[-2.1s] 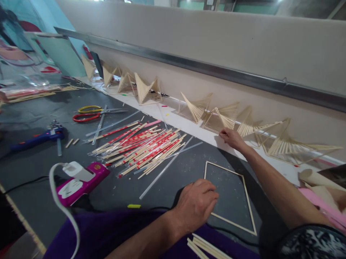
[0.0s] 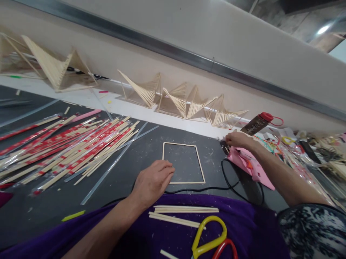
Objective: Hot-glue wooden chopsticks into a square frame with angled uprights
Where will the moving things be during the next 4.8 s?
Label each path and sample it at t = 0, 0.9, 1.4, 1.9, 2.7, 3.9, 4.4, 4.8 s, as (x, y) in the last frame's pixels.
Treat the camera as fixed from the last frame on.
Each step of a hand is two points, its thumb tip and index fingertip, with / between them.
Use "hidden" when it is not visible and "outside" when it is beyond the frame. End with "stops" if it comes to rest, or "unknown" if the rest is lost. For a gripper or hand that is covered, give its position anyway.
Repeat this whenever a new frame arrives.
left hand: (171, 174)/(175, 171) (172, 174)/(176, 170) (174, 175)/(175, 172) (172, 173)/(174, 171) (162, 164)/(166, 159) (168, 140)/(170, 137) (171, 144)/(173, 138) (172, 145)/(174, 139)
right hand: (227, 141)/(226, 143) (238, 131)/(236, 131) unknown

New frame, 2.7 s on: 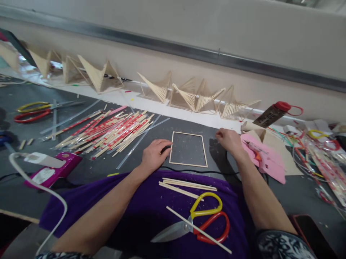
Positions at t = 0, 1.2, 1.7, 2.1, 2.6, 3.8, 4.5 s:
left hand: (170, 147)/(173, 143) (176, 129)/(179, 126) (179, 133)/(181, 128) (180, 133)/(182, 128) (180, 133)/(182, 128) (175, 129)/(179, 126) (179, 131)/(183, 127)
right hand: (218, 135)/(216, 135) (214, 138)/(214, 140) (214, 136)/(216, 138) (219, 134)/(217, 133) (222, 134)/(221, 136) (213, 142)/(212, 143) (210, 142)/(212, 145)

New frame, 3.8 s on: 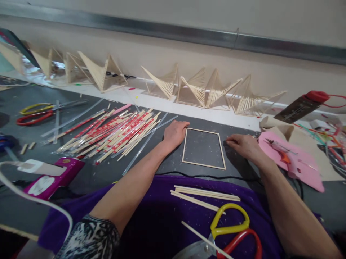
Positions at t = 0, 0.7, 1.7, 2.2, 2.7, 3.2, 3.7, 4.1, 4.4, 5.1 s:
left hand: (184, 128)/(189, 125) (189, 130)/(193, 126) (200, 160)/(199, 159) (201, 162)/(198, 162) (201, 162)/(198, 162) (201, 162)/(198, 163) (200, 160)/(197, 162) (200, 159)/(197, 160) (195, 152)/(196, 151) (186, 158)/(187, 159)
right hand: (228, 141)/(226, 142) (224, 141)/(226, 144) (228, 166)/(225, 166) (228, 166)/(226, 167) (228, 166)/(226, 167) (228, 167)/(226, 166) (226, 165)/(225, 166) (225, 164)/(225, 165) (228, 164)/(226, 162) (231, 163)/(228, 162)

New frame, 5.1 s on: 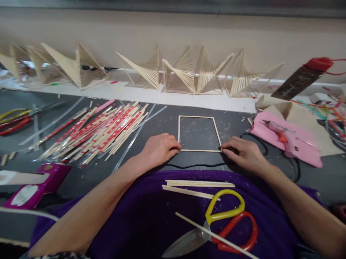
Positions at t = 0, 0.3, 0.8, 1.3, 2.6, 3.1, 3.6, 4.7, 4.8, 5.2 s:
square wooden chopstick frame: (199, 133) (198, 133) (199, 133) (198, 133) hidden (197, 132) (199, 131) (201, 125) stops
right hand: (226, 151)/(222, 150) (227, 152)/(222, 151) (223, 152)/(219, 152) (221, 152)/(219, 152) (227, 143)/(223, 142) (217, 135)/(217, 129) (219, 134)/(218, 125) (220, 125)/(218, 121) (220, 125)/(218, 121) (225, 123)/(221, 123)

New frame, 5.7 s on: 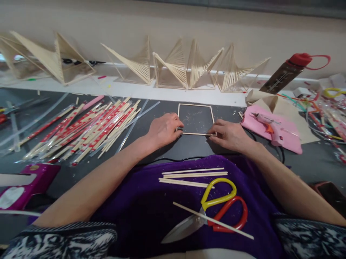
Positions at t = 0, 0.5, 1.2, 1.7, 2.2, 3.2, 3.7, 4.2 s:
square wooden chopstick frame: (196, 119) (196, 122) (194, 127) stops
left hand: (182, 131)/(182, 129) (181, 135)/(180, 137) (174, 109)/(177, 107) (172, 109)/(175, 110) (176, 111)/(176, 113) (176, 118)/(179, 120) (180, 144)/(179, 145) (179, 143)/(177, 146)
right hand: (211, 137)/(209, 135) (211, 138)/(210, 138) (215, 112)/(210, 111) (208, 112)/(205, 113) (209, 111)/(207, 112) (212, 109)/(209, 106) (213, 110)/(209, 111) (216, 114)/(212, 117)

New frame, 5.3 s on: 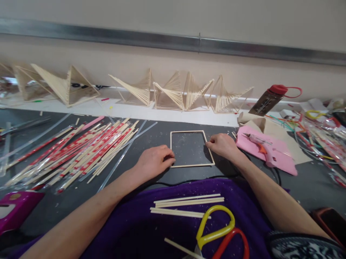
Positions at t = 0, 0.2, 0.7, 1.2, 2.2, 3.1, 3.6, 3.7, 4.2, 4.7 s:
pair of wooden chopsticks: (181, 213) (181, 213) (181, 213) (181, 213) (181, 213) (181, 213) (180, 221) (181, 221) (195, 173) (191, 174)
left hand: (173, 160)/(172, 161) (171, 155)/(171, 155) (169, 151)/(166, 153) (163, 146)/(163, 145) (172, 151)/(173, 149) (175, 153)/(175, 152) (174, 153)/(175, 152) (174, 152)/(174, 152) (179, 155)/(182, 154) (192, 166)/(194, 163)
right hand: (208, 143)/(210, 146) (208, 144)/(210, 147) (207, 141)/(210, 145) (206, 140)/(207, 143) (202, 150)/(205, 152) (197, 203)/(198, 200) (194, 218)/(196, 219) (195, 217)/(193, 220) (196, 185)/(193, 183) (193, 185)/(191, 182)

